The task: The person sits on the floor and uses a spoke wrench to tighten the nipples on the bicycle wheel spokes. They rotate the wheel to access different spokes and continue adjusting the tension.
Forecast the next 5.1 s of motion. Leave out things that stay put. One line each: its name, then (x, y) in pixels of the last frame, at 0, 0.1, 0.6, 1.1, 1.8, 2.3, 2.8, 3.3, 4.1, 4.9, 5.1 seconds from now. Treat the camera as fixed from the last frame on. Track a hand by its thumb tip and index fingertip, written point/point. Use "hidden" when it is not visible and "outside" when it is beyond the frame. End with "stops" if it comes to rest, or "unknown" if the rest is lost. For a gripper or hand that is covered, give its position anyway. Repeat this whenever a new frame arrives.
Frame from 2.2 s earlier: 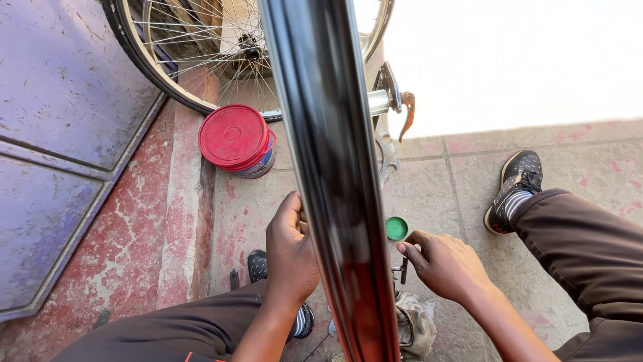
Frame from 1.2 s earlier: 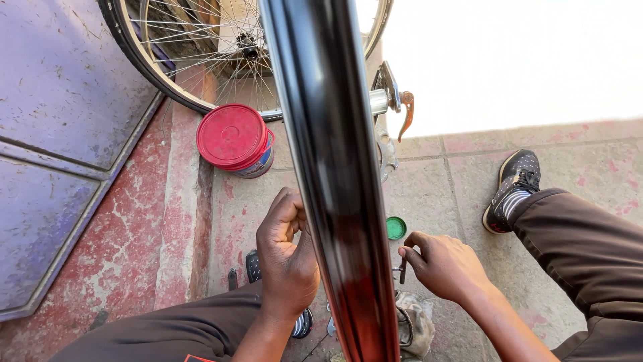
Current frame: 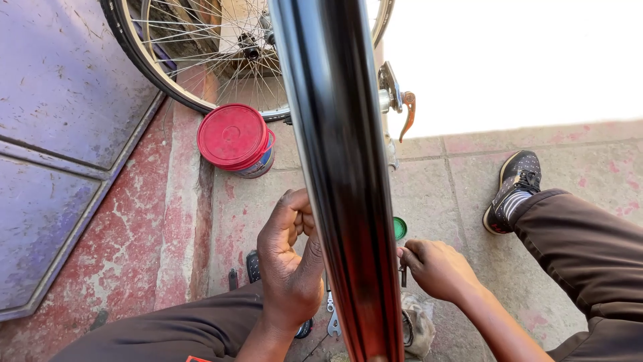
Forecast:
black bicycle wheel without tire: (340, 151) (338, 150) (338, 150) (337, 150) (332, 150) (341, 152) (339, 153) (329, 153) (355, 118) (338, 121) (337, 119)
left hand: (319, 218)/(329, 218) (321, 219)/(329, 215) (317, 216)/(326, 219) (320, 218)/(322, 237) (344, 236)/(343, 217) (320, 210)/(314, 249) (336, 233)/(329, 249) (346, 233)/(335, 236) (347, 236)/(355, 234) (348, 240)/(348, 256) (352, 245)/(351, 261)
right hand: (399, 250)/(418, 269) (399, 249)/(420, 270) (394, 249)/(403, 249) (395, 248)/(404, 252) (394, 247)/(406, 254) (400, 249)/(403, 253) (395, 249)/(402, 253) (393, 249)/(402, 252) (373, 268)/(371, 258) (365, 284)/(365, 267) (367, 282)/(373, 270)

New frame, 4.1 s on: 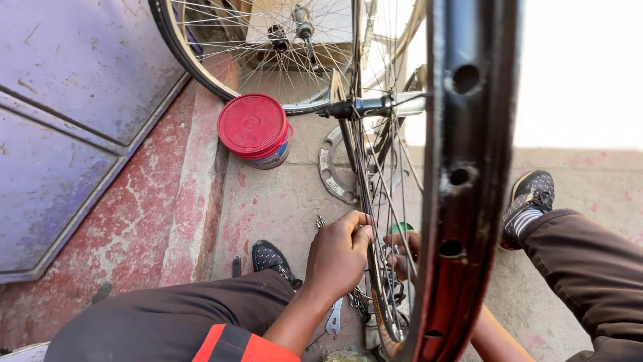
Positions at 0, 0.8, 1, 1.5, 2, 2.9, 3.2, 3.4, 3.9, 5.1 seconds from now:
black bicycle wheel without tire: (387, 116) (369, 116) (368, 115) (372, 114) (370, 114) (366, 118) stops
round metal spoke wrench: hidden (382, 271) (384, 269) hidden hidden (398, 256) (393, 268) (389, 272) hidden (380, 277)
left hand: (367, 230)/(374, 229) (367, 234)/(364, 251) (370, 240)/(367, 256) (373, 238)/(369, 249) (372, 241)/(368, 245) (358, 227)/(364, 222) (369, 234)/(371, 238) (370, 234)/(372, 239) stops
right hand: (387, 265)/(385, 256) (378, 280)/(379, 263) (380, 279)/(386, 267) (379, 271)/(375, 266) (369, 277)/(376, 272) (397, 262)/(402, 262) (395, 271)/(384, 261) (384, 275)/(383, 275) (376, 267)/(378, 268) (379, 280)/(374, 259)

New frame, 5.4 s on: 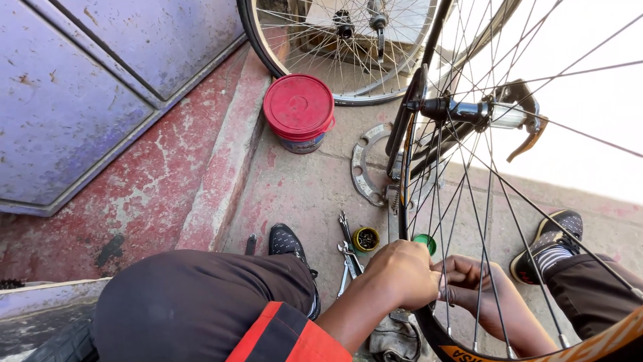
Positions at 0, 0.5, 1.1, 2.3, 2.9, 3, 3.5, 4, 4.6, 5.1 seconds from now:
round metal spoke wrench: (441, 291) (436, 280) (458, 261) (431, 280) (429, 288) (431, 285) (439, 273) (440, 280) (432, 281) (432, 273)
left hand: (441, 274)/(422, 273) (438, 267)/(422, 256) (424, 248)/(443, 254) (430, 254)/(442, 255) (435, 261)/(442, 255) (434, 260)/(442, 255) (417, 244)/(416, 226) (430, 246)/(425, 246) stops
right hand: (431, 291)/(427, 278) (427, 280)/(425, 276) (462, 261)/(463, 249) (432, 290)/(425, 267) (429, 297)/(427, 277) (424, 294)/(427, 276) (440, 277)/(447, 274) (436, 277)/(442, 275) (437, 283)/(430, 278) (425, 281)/(434, 280)

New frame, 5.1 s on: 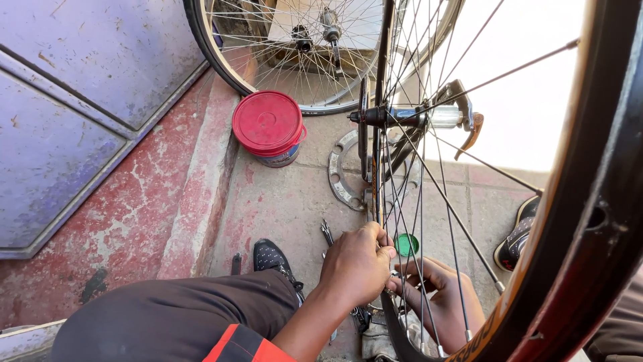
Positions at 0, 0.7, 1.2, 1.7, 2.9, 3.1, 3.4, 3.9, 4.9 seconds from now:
round metal spoke wrench: (395, 276) (393, 286) (399, 283) (392, 286) (403, 267) (428, 249) (437, 251) (429, 254) (427, 260)
left hand: (390, 250)/(386, 252) (388, 255)/(387, 251) (388, 256)/(386, 251) (387, 255)/(385, 252) (372, 247)/(378, 230) (375, 242)/(369, 212) (382, 242)/(385, 224) (409, 214)/(416, 240) (384, 200)/(388, 220)
right hand: (387, 285)/(398, 282) (392, 285)/(404, 293) (400, 286)/(397, 279) (379, 301)/(393, 283) (405, 270)/(403, 257) (426, 251)/(430, 237) (439, 247)/(440, 238) (428, 252)/(427, 246) (424, 258)/(421, 254)

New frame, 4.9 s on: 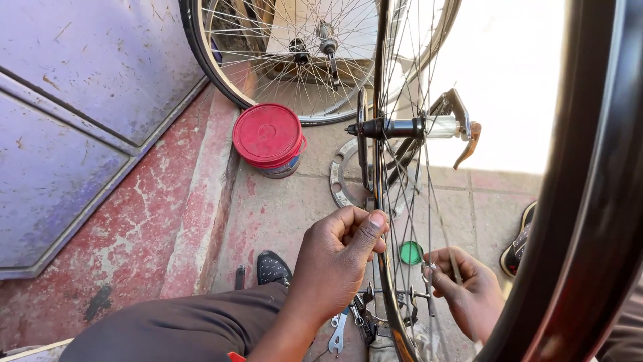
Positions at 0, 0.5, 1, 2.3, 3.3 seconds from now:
left hand: (381, 216)/(386, 234) (381, 218)/(382, 238) (383, 220)/(383, 242) (383, 257)/(388, 243) (390, 220)/(384, 216)
right hand: (426, 270)/(423, 266) (424, 272)/(420, 268) (422, 276)/(420, 271) (421, 278)/(417, 272) (418, 280)/(417, 278)

